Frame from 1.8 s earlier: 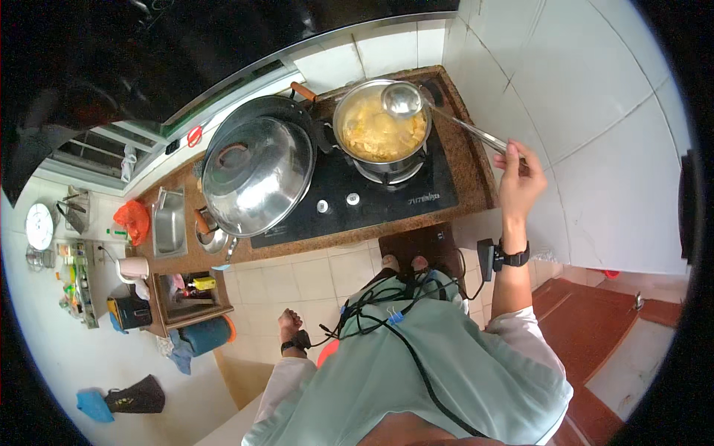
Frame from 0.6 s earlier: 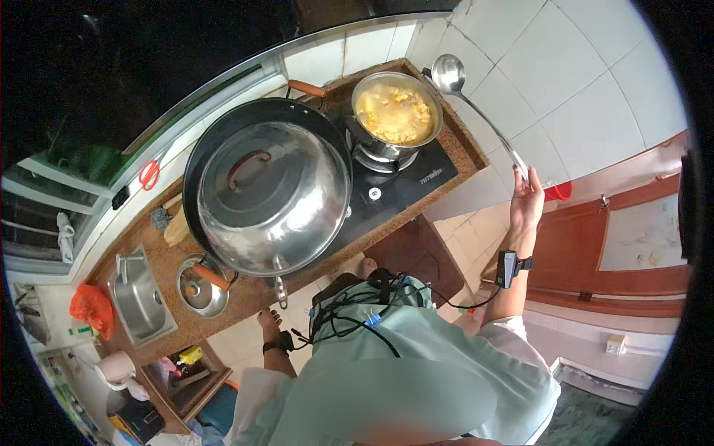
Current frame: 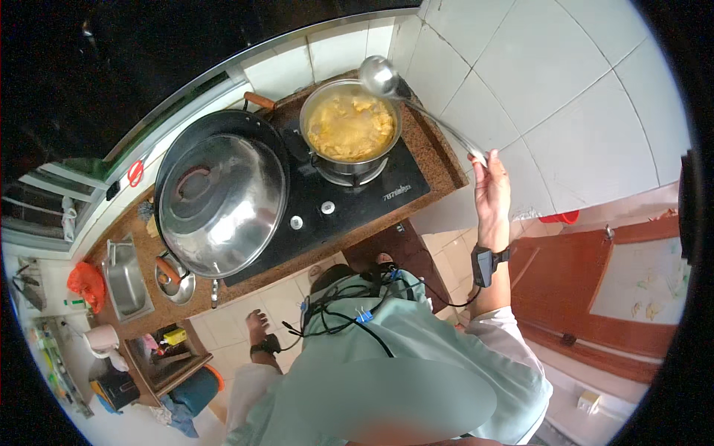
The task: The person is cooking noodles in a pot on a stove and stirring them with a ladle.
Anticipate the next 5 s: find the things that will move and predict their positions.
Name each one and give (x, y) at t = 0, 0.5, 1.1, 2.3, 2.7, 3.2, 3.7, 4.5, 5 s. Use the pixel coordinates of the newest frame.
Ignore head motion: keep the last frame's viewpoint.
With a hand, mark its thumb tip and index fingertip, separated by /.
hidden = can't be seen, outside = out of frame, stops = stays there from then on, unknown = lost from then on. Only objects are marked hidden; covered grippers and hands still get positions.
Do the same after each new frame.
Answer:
stainless steel ladle: (422, 111) (414, 95) (427, 107) (419, 134) (418, 129) (397, 138) (393, 142) (389, 115) (383, 133)
left hand: (256, 310)/(259, 309) (296, 347)/(299, 345) (291, 340)/(294, 337) (229, 304)/(232, 305) (237, 308)/(240, 311) (278, 333)/(280, 334) (284, 340)/(287, 343) (285, 333)/(289, 336) (312, 301)/(311, 303)
right hand: (493, 152)/(486, 157) (480, 137)/(466, 131) (465, 155)/(456, 144) (435, 195)/(448, 184) (444, 182)/(452, 167) (451, 173)/(435, 157) (428, 144)/(422, 139) (432, 138)/(422, 121) (403, 139)/(401, 136)

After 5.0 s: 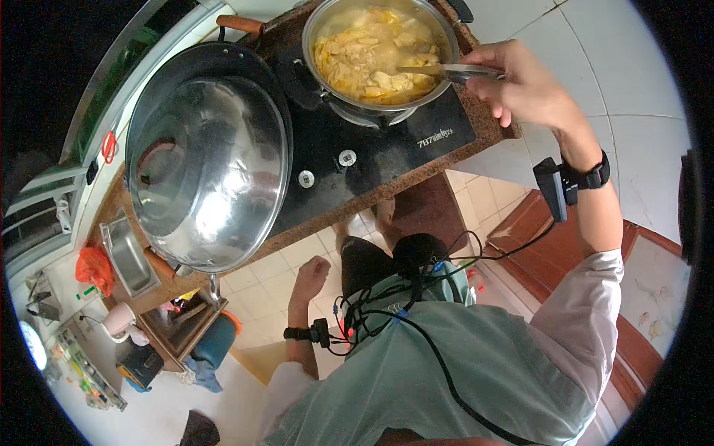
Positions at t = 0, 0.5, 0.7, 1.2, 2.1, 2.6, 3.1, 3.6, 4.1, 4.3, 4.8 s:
stainless steel ladle: (437, 69) (431, 67) (435, 64) (445, 29) (438, 64) (447, 60) (490, 31) (433, 45) (444, 55) (438, 54) (430, 28)
left hand: (327, 265)/(327, 266) (352, 201)/(344, 197) (357, 185)/(340, 179) (358, 161)/(335, 163) (356, 177)/(341, 175) stops
right hand: (472, 85)/(465, 77) (493, 76)/(483, 68) (498, 81)/(487, 68) (506, 77)/(490, 47) (511, 69)/(498, 61) (535, 68)/(521, 59) (538, 64)/(527, 37) (484, 62)/(463, 47) (520, 62)/(505, 51) (522, 67)/(505, 53) (533, 82)/(491, 46)

